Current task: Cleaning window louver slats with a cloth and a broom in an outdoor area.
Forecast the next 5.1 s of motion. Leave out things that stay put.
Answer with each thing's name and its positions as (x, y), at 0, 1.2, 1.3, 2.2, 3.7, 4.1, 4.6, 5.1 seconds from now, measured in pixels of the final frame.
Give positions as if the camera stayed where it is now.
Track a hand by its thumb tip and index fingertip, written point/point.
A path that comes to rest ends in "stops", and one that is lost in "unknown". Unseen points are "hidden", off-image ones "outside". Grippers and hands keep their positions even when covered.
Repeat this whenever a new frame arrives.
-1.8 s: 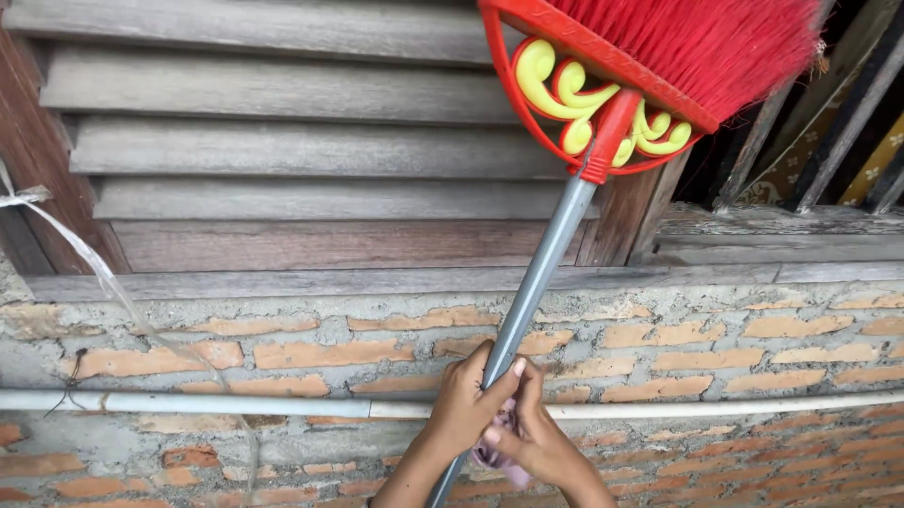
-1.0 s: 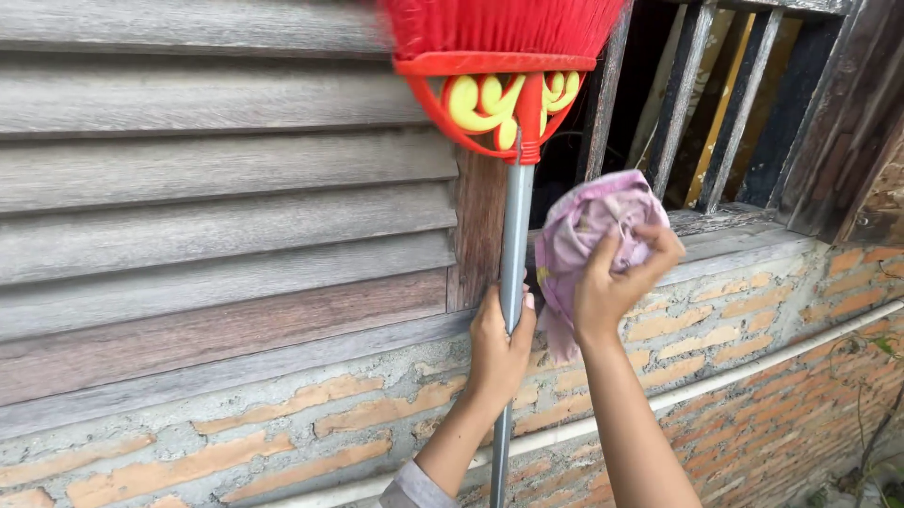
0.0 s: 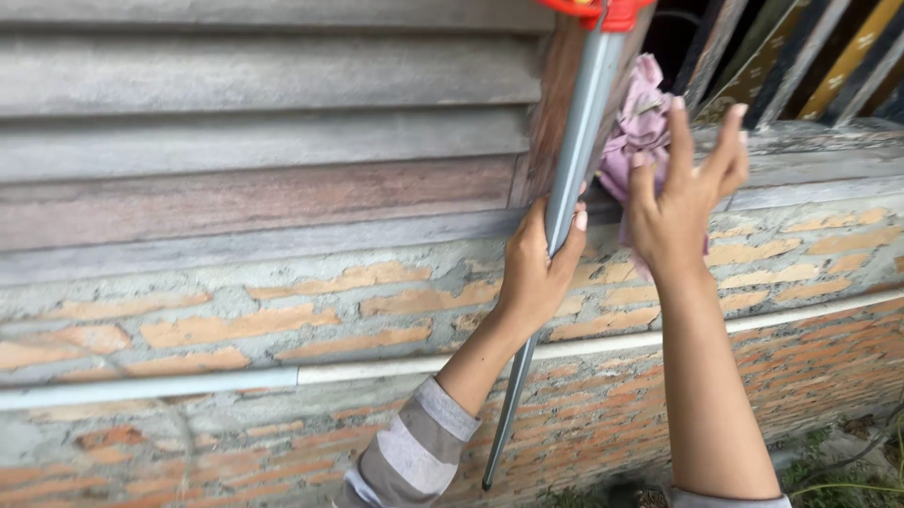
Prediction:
red broom with gray handle: (568, 183) (139, 56) (111, 35) outside outside outside outside outside
right hand: (634, 163)/(669, 118) (259, 381)/(277, 336) (210, 368)/(237, 311) outside outside outside outside outside

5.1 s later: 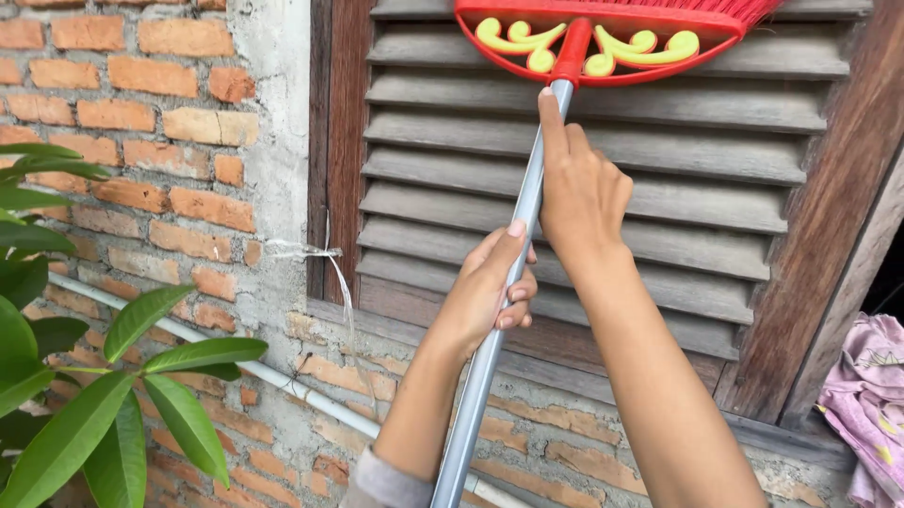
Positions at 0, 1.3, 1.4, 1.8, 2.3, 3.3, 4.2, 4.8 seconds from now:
red broom with gray handle: (533, 190) (560, 204) (551, 205) (550, 217) (573, 217) (539, 246) (563, 222) (548, 444)
left hand: (514, 223)/(530, 261) (540, 153)/(573, 163) (540, 159)/(574, 173) (540, 160)/(579, 187) (556, 187)/(593, 195) (515, 142)/(545, 148) (577, 204)/(577, 209) (551, 442)/(565, 413)
right hand: (559, 153)/(554, 83) (560, 119)/(580, 49) (557, 124)/(571, 66) (557, 133)/(575, 72) (573, 158)/(592, 98) (533, 309)/(545, 265) (556, 306)/(561, 278) (567, 456)/(551, 424)

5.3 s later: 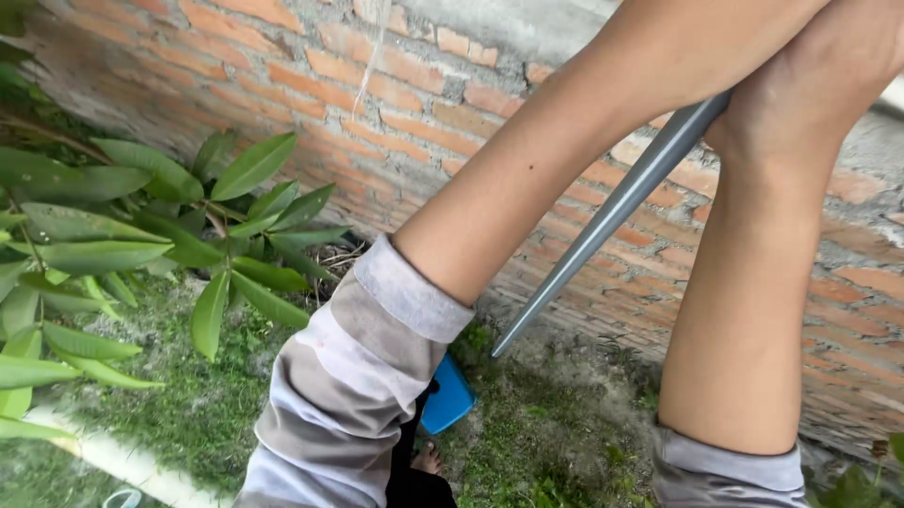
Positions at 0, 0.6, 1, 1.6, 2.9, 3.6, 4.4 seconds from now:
red broom with gray handle: (657, 162) (569, 227) (487, 176) (423, 34) (592, 156) (505, 1) outside
left hand: (725, 29)/outside (690, 48)/(692, 30) outside (391, 68)/outside (607, 176)/(598, 174) outside unknown
right hand: outside (722, 54)/(710, 41) (627, 0)/outside outside (550, 290)/(585, 262) (495, 73)/(542, 31) (458, 161)/(505, 105)

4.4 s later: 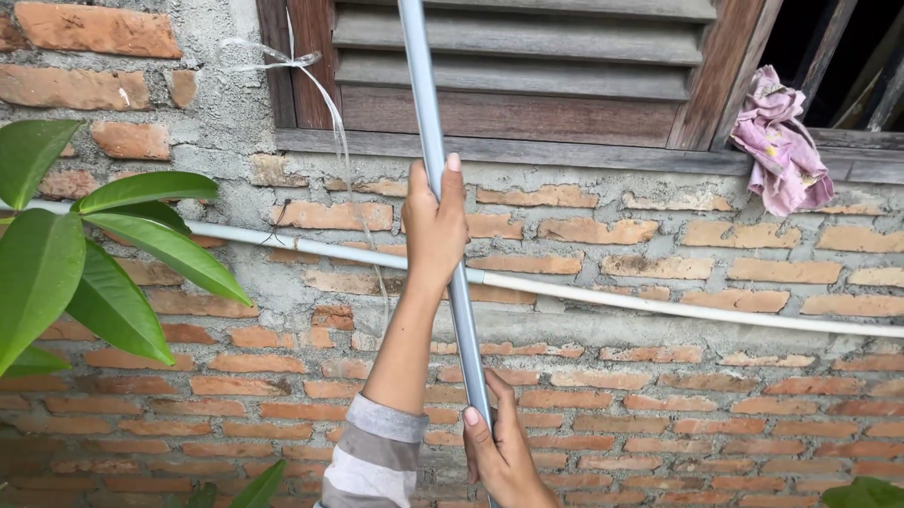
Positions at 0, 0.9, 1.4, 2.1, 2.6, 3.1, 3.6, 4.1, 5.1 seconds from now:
red broom with gray handle: (452, 254) (582, 264) (521, 253) (586, 258) (520, 261) (678, 268) (546, 266) (514, 231) (530, 244)
left hand: (458, 158)/(457, 179) (619, 146)/(611, 171) (499, 131)/(500, 153) (611, 153)/(571, 136) (478, 125)/(509, 151) (689, 117)/(695, 163) (506, 109)/(529, 143) (482, 108)/(508, 140) (512, 123)/(532, 155)
right hand: (474, 409)/(482, 372) (570, 406)/(575, 364) (579, 393)/(566, 348) (569, 370)/(593, 330) (553, 374)/(549, 305) (686, 386)/(690, 313) (576, 356)/(574, 290) (508, 215)/(509, 203) (541, 221)/(534, 229)

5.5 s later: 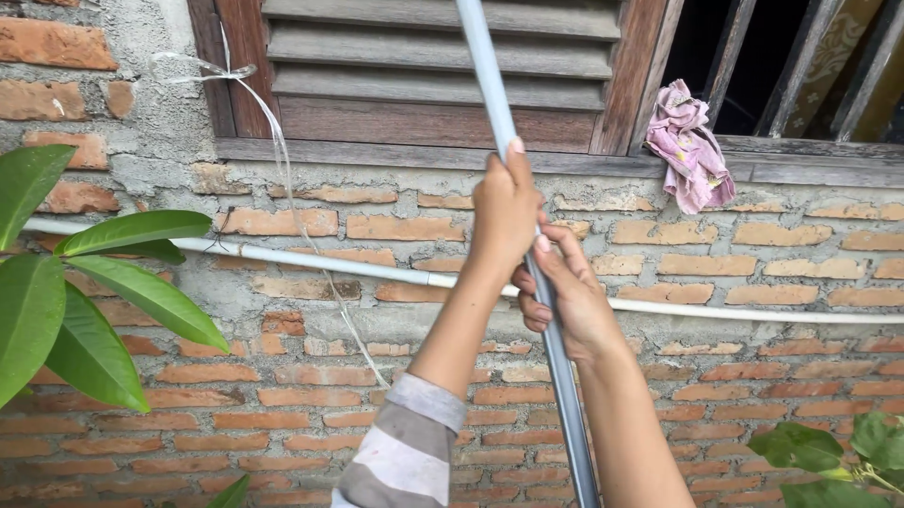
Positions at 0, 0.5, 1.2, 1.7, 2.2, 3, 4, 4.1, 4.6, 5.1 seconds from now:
red broom with gray handle: (533, 251) (492, 261) (565, 268) (592, 249) (430, 256) (532, 249) (531, 273) (553, 268) (509, 355) (465, 438)
left hand: (516, 144)/(527, 177) (493, 174)/(508, 208) (556, 173)/(563, 207) (607, 206)/(593, 233) (432, 173)/(441, 205) (564, 152)/(550, 163) (542, 236)/(528, 243) (562, 262)/(544, 262) (418, 453)/(421, 437) outside
right hand: (541, 242)/(529, 236) (502, 265)/(494, 273) (582, 268)/(566, 252) (590, 289)/(576, 294) (437, 251)/(430, 255) (539, 199)/(529, 189) (529, 283)/(519, 274) (533, 305)/(533, 288) (418, 444)/(443, 418) (407, 442)/(407, 443)

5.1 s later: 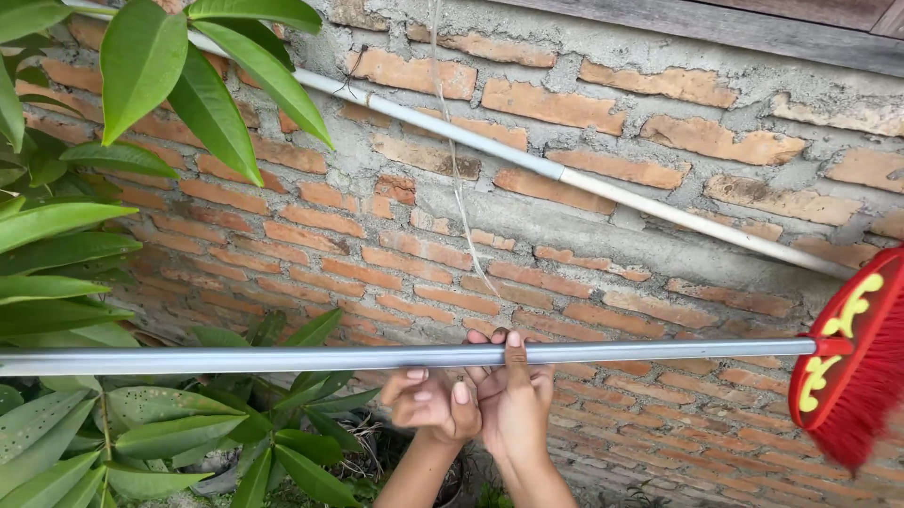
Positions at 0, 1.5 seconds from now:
red broom with gray handle: (579, 353) (505, 385)
left hand: (462, 391)/(428, 404) (513, 413)/(507, 414)
right hand: (516, 339)/(514, 339) (505, 412)/(520, 388)

